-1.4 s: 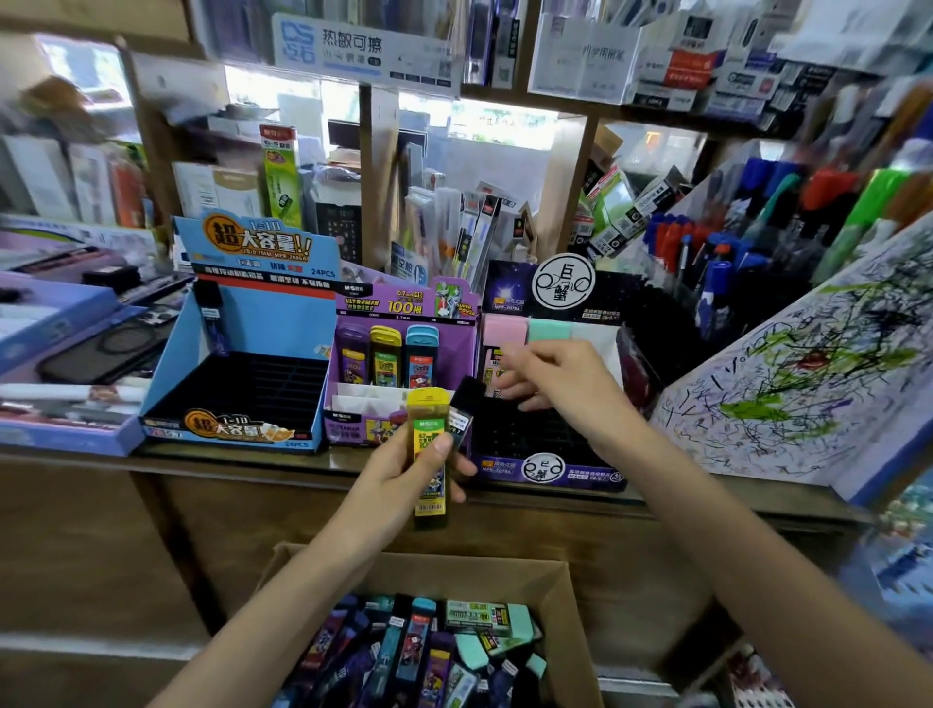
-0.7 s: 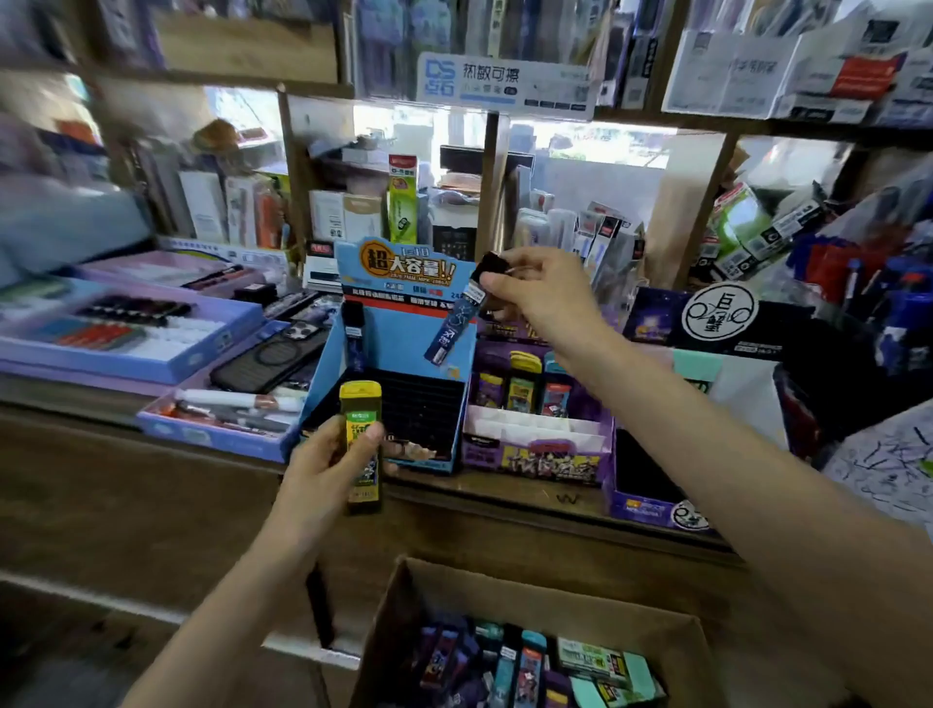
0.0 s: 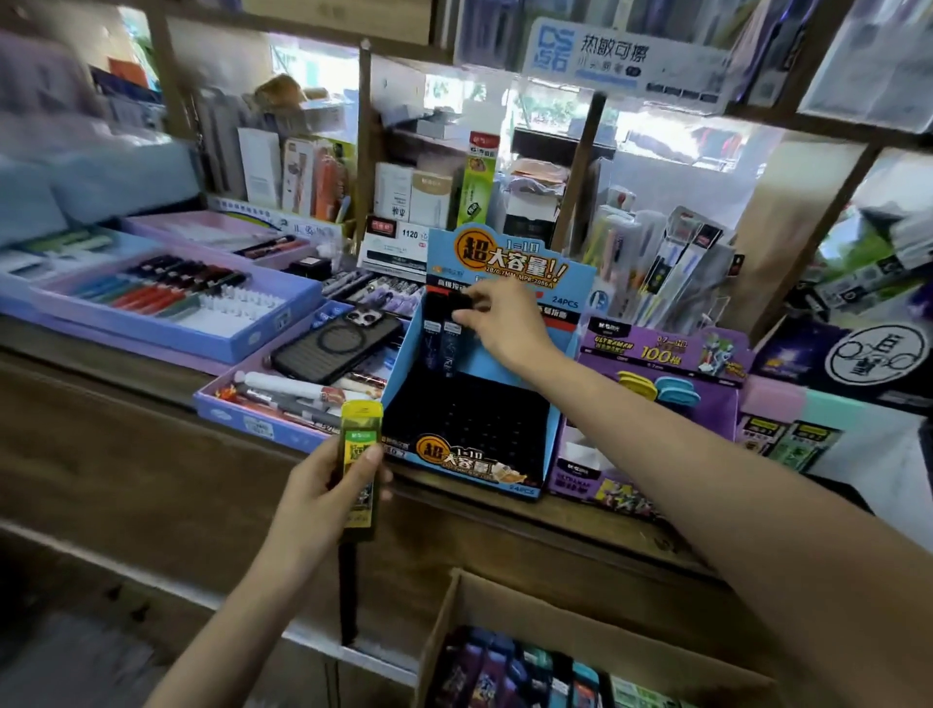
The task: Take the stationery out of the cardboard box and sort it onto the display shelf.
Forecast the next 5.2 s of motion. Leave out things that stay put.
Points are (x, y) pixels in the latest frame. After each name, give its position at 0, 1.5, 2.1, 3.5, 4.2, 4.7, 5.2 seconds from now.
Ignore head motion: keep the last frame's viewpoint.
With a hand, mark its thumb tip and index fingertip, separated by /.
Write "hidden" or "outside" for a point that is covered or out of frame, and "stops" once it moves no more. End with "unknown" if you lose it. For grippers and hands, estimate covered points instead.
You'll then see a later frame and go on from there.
yellow-capped lead case: (360, 467) (618, 411) (614, 399) stops
blue-capped cartoon lead case: (583, 689) (583, 689) (583, 689) (583, 689) outside outside outside
left hand: (379, 448)/(388, 456) (557, 463)/(535, 433) outside outside outside outside outside
right hand: (455, 316)/(463, 299) (635, 391)/(638, 367) outside outside outside outside outside

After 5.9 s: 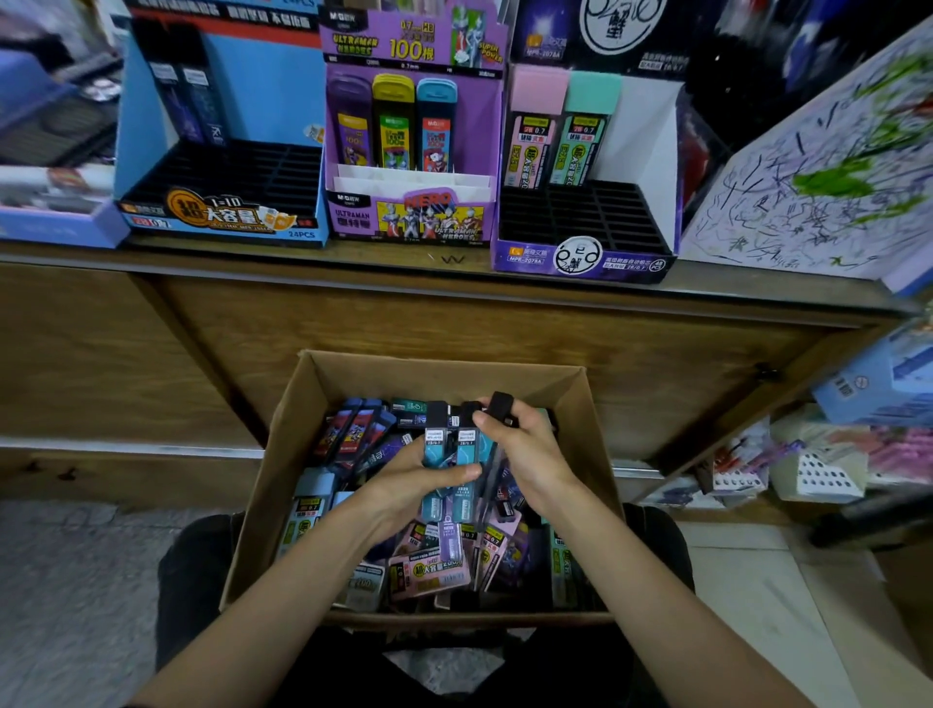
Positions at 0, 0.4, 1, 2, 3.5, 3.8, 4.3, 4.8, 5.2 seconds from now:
purple lead tube: (491, 464) (501, 486) (510, 443) (402, 45) (217, 88) (225, 85) stops
teal lead tube: hidden (472, 439) (446, 390) (283, 139) (137, 149) (165, 140) (234, 51) (248, 91) (242, 74)
teal lead tube: (434, 445) (406, 445) (369, 406) (189, 201) (41, 217) (74, 206) (51, 209) (73, 209) (88, 184)
teal lead tube: (465, 460) (439, 457) (403, 413) (164, 91) outside outside outside outside outside
blue-capped cartoon lead case: hidden hidden (427, 368) (217, 76) (9, 88) (47, 79) (23, 82) (38, 83) (50, 50)
purple lead tube: (449, 526) (424, 522) (400, 485) (265, 271) (153, 285) (185, 281) (169, 286) (180, 288) (191, 281)
left hand: (484, 474)/(480, 442) (457, 471)/(449, 442) (421, 432)/(414, 403) (257, 196)/(251, 168) (122, 213)/(118, 197) (147, 200)/(154, 185) (129, 204)/(136, 184) (141, 203)/(149, 184) (161, 191)/(169, 168)
right hand: (475, 413)/(471, 402) (496, 445)/(487, 427) (506, 412)/(504, 399) (415, 17)/outside (211, 61)/(262, 115) (174, 108)/(176, 102) (232, 20)/(231, 4) (255, 69)/(260, 78) (165, 48)/(184, 87)

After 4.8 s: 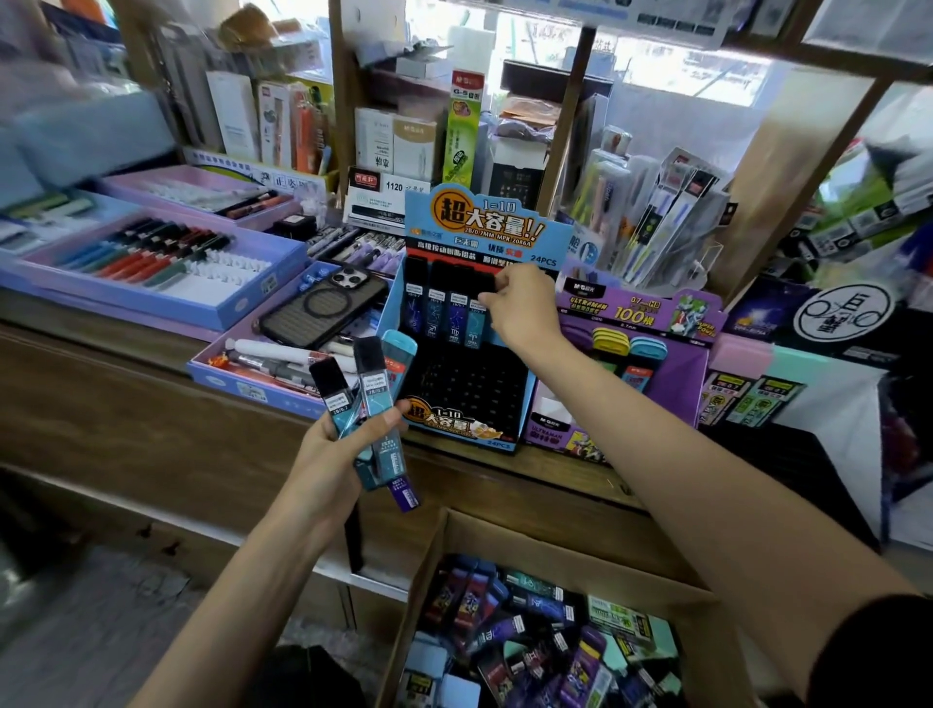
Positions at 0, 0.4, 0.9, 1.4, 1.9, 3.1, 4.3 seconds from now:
teal lead tube: (341, 412) (367, 404) (478, 401) (545, 409) (549, 415) (517, 267) (499, 330)
teal lead tube: (379, 409) (403, 412) (503, 408) (565, 413) (566, 421) (396, 409) (429, 404)
blue-capped cartoon lead case: (392, 366) (424, 368) (582, 353) (675, 361) (648, 384) (644, 370) (644, 370)
purple lead tube: (401, 491) (424, 498) (537, 508) (605, 513) (604, 521) (396, 500) (420, 491)
left hand: (395, 417)/(393, 388) (421, 420)/(423, 391) (525, 416)/(532, 399) (589, 426)/(596, 404) (595, 433)/(596, 412) (424, 376)/(436, 398) (448, 373)/(461, 390)
right hand: (483, 294)/(491, 308) (447, 304)/(445, 325) (620, 315)/(620, 312) (684, 335)/(680, 315) (645, 371)/(651, 343) (523, 229)/(523, 210) (466, 295)/(468, 315)

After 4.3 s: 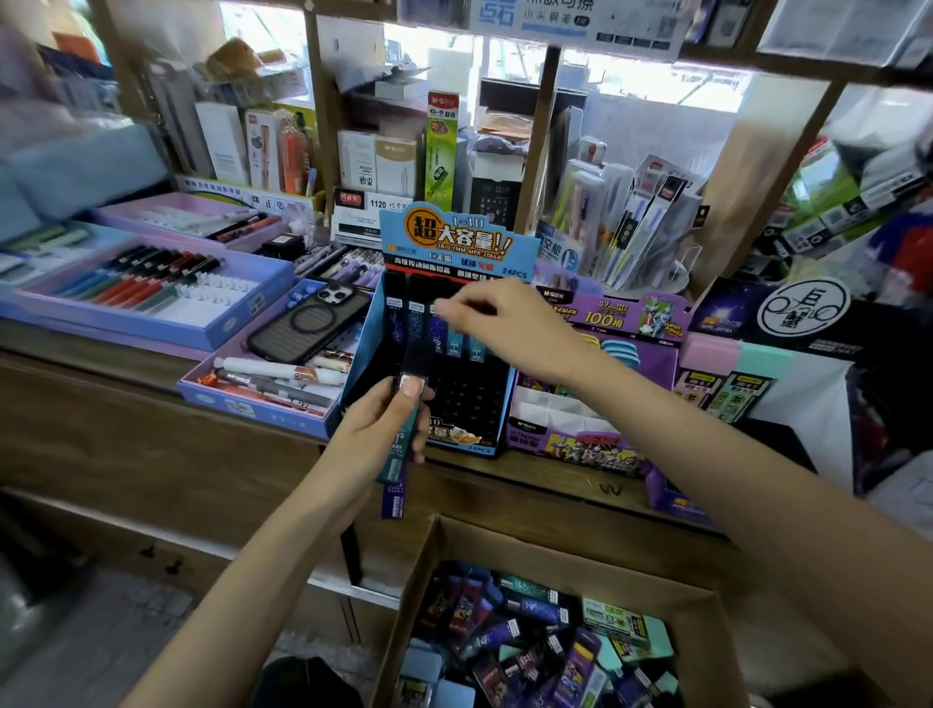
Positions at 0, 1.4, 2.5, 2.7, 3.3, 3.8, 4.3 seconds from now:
teal lead tube: (405, 412) (498, 330) stops
purple lead tube: (394, 495) (395, 463) (404, 296) (397, 308) (394, 319) stops
left hand: (419, 381)/(436, 397) (408, 392)/(419, 402) (352, 391)/(324, 367) (352, 397)/(330, 379) (353, 399)/(337, 388) (426, 471)/(427, 457) (522, 697)/(515, 678)
right hand: (436, 306)/(441, 325) (499, 284)/(505, 286) (407, 243)/(408, 238) (393, 262)/(393, 256) (391, 280)/(396, 273) (515, 461)/(499, 450) outside

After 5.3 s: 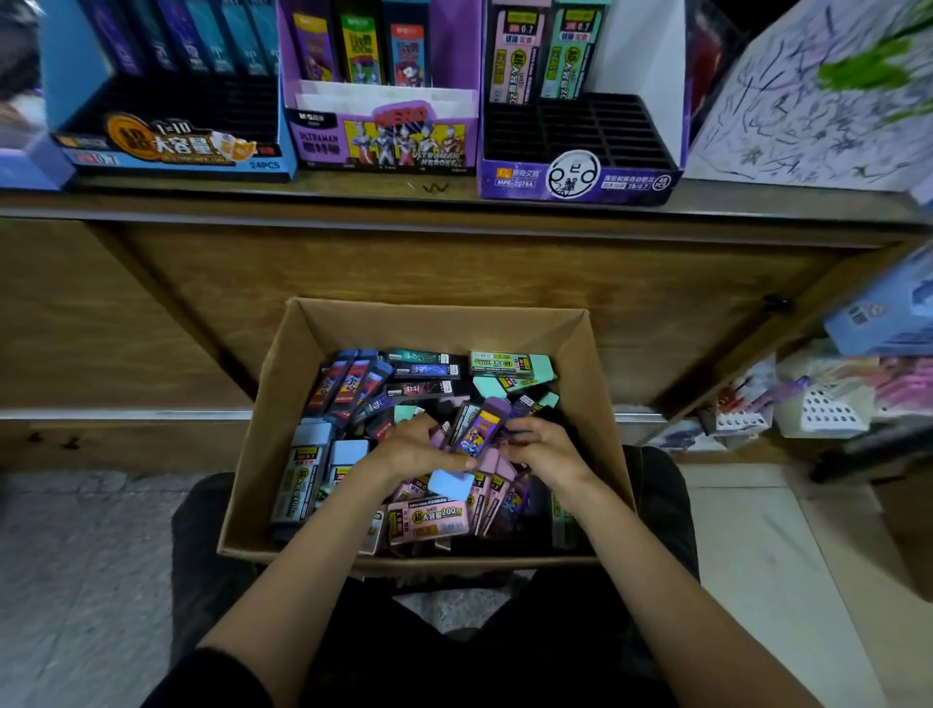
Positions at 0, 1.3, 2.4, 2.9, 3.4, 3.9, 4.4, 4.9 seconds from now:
purple cartoon lead case: (483, 429) (431, 360) outside (320, 14) (318, 35) stops
dark red lead tube: hidden (415, 420) (224, 125) (190, 159) (236, 171) (338, 125) outside (125, 4)
pink-purple lead tube: hidden (386, 459) hidden hidden hidden (283, 188) (49, 196) (18, 194)
left hand: (475, 461)/(450, 440) (424, 393)/(423, 367) (239, 70)/(250, 65) (199, 108)/(227, 113) (248, 137)/(259, 120) (286, 128)/(301, 126) (18, 113)/(60, 122) outside/(24, 144)
right hand: (503, 454)/(502, 429) (451, 349)/(444, 356) outside outside (244, 23)/(267, 26) (342, 49)/(335, 48) outside outside

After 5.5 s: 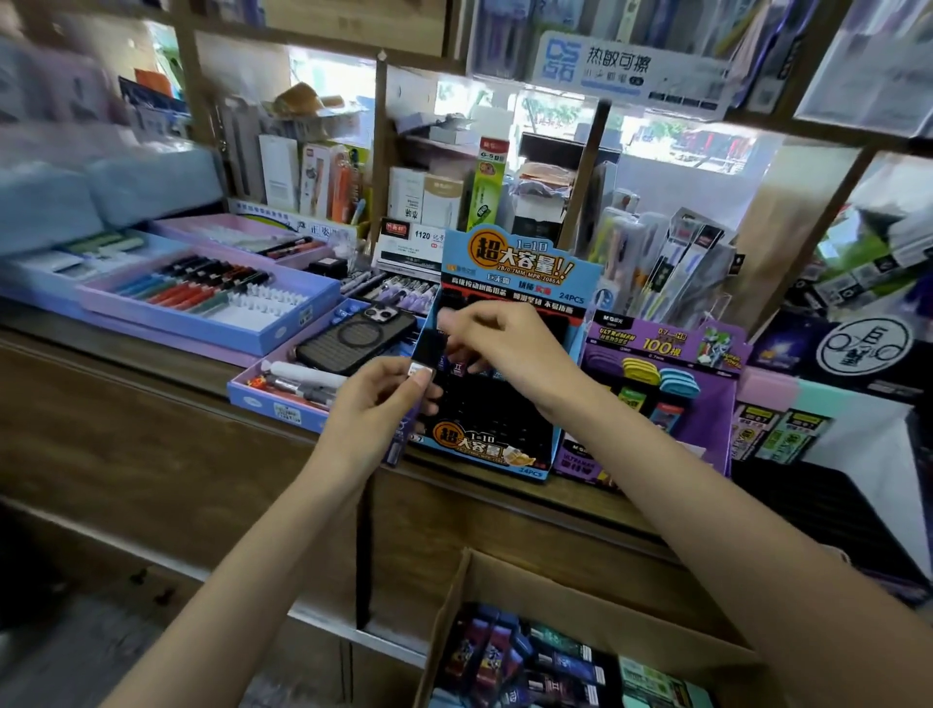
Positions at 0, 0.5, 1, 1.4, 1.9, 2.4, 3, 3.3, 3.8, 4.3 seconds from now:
pink-purple lead tube: (411, 394) (494, 337) (486, 349) stops
left hand: (422, 371)/(429, 367) (423, 402)/(402, 373) (423, 402)/(402, 373) (420, 405)/(407, 373) (530, 655)/(526, 622) outside outside outside outside outside
right hand: (439, 314)/(437, 335) (508, 295)/(504, 287) (497, 316)/(501, 313) (508, 341)/(508, 325) (625, 686)/(612, 668) outside outside outside outside/(703, 705) (692, 696)/(705, 688)

